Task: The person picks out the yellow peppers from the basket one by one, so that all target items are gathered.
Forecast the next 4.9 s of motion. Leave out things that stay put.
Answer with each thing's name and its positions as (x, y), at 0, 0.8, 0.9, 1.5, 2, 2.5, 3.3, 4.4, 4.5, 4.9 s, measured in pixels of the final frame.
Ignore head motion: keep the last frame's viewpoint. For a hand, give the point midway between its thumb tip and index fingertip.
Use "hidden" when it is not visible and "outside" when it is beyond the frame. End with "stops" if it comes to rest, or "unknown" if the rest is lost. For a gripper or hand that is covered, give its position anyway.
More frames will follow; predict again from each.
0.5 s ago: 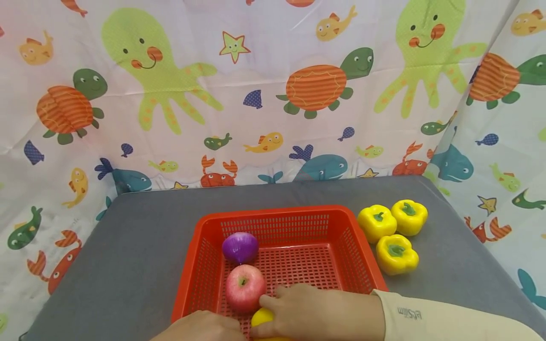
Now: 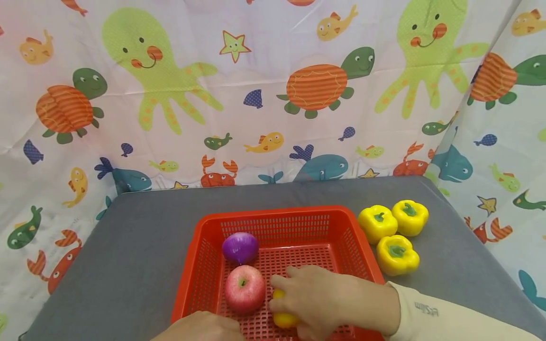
yellow bell pepper: (288, 309) (280, 310) (284, 309) (293, 303) (309, 295) (334, 281) (373, 262) (428, 244) (429, 244) (438, 241)
right hand: (286, 319) (274, 313) (280, 312) (288, 310) (301, 299) (325, 288) (361, 266) (419, 244) (421, 243) (432, 240)

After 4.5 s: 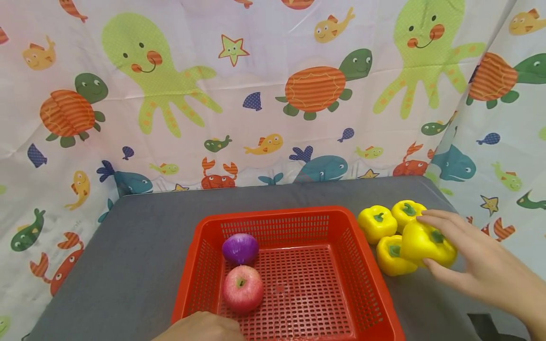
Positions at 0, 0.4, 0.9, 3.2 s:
yellow bell pepper: (428, 243) (438, 240) (443, 237) (431, 244)
right hand: (420, 243) (431, 239) (435, 234) (424, 232)

